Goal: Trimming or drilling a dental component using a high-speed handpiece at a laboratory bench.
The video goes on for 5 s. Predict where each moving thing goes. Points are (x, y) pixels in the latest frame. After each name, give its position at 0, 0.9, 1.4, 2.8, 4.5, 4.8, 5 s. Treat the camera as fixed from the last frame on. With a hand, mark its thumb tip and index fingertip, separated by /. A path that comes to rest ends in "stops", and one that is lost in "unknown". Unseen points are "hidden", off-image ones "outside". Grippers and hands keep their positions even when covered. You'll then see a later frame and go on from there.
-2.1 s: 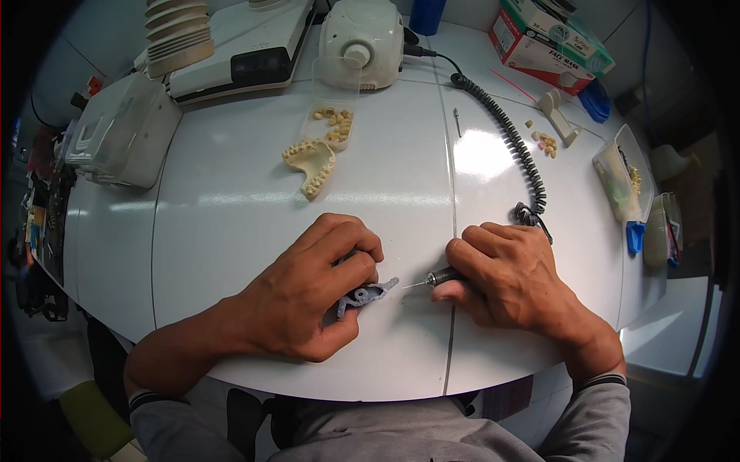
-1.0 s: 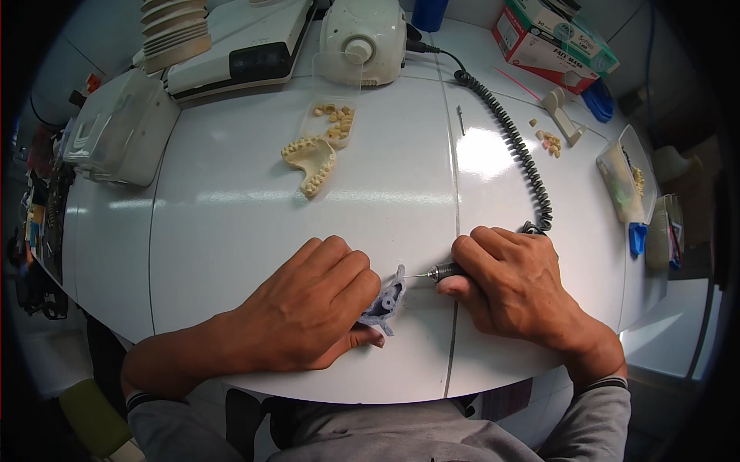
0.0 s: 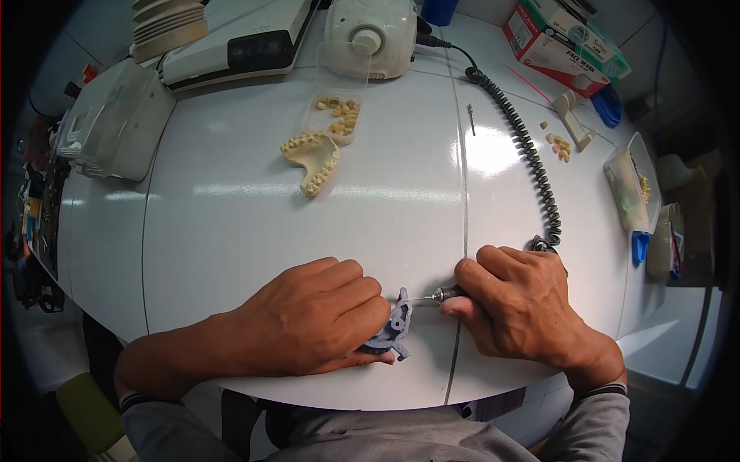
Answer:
left hand: (383, 368)/(353, 326) (382, 353)/(351, 327) stops

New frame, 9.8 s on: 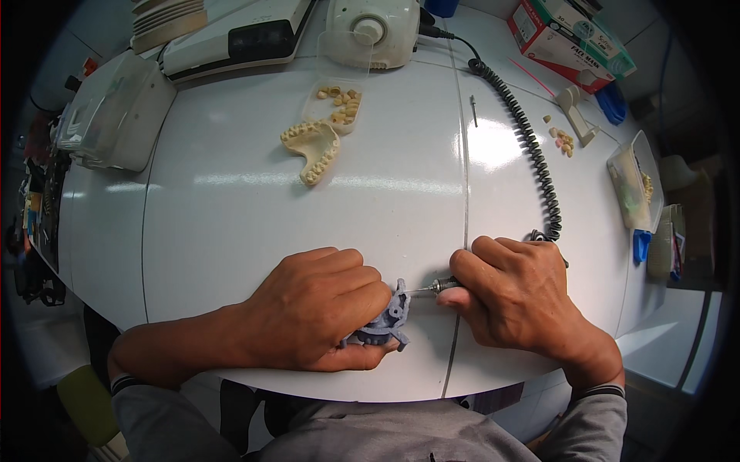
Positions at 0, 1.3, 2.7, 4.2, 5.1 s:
gray-blue dental model: (386, 320) (387, 283) (381, 250) (406, 237) (413, 248)
black dental handpiece with coiled cord: (452, 283) (476, 212) (472, 201) (511, 176) (492, 231)
left hand: (381, 348)/(355, 316) (372, 314)/(357, 283) (356, 259)/(361, 241) (389, 257)/(390, 233) (409, 289)/(393, 245)
right hand: (432, 298)/(475, 284) (462, 215)/(487, 221) (429, 225)/(463, 204) (501, 176)/(512, 162) (479, 246)/(504, 232)

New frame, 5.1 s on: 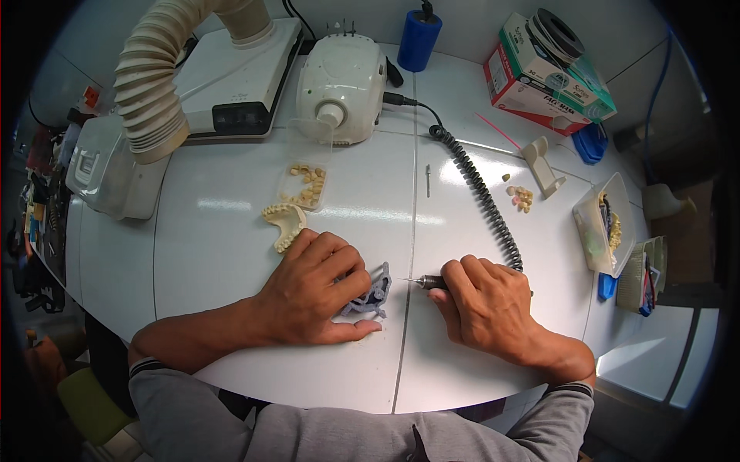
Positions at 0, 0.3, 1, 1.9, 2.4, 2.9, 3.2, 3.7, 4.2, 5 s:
gray-blue dental model: (369, 297) (370, 294) (372, 294) (372, 298) (371, 300) (371, 300) (371, 300) (371, 300) (390, 297) (393, 317)
black dental handpiece with coiled cord: (441, 282) (452, 279) (683, 203) (656, 306) (657, 289) (652, 290) (665, 284) (668, 295) (462, 274) (446, 313)
left hand: (368, 327)/(353, 293) (370, 328)/(376, 262) (367, 309)/(387, 262) (533, 279)/(542, 236) (519, 140)/(519, 155) (490, 173)/(494, 162) (498, 260)/(520, 219) (438, 335)/(468, 265) (373, 314)/(384, 283) (371, 344)/(361, 317)
right hand: (428, 295)/(452, 282) (426, 294)/(469, 279) unknown

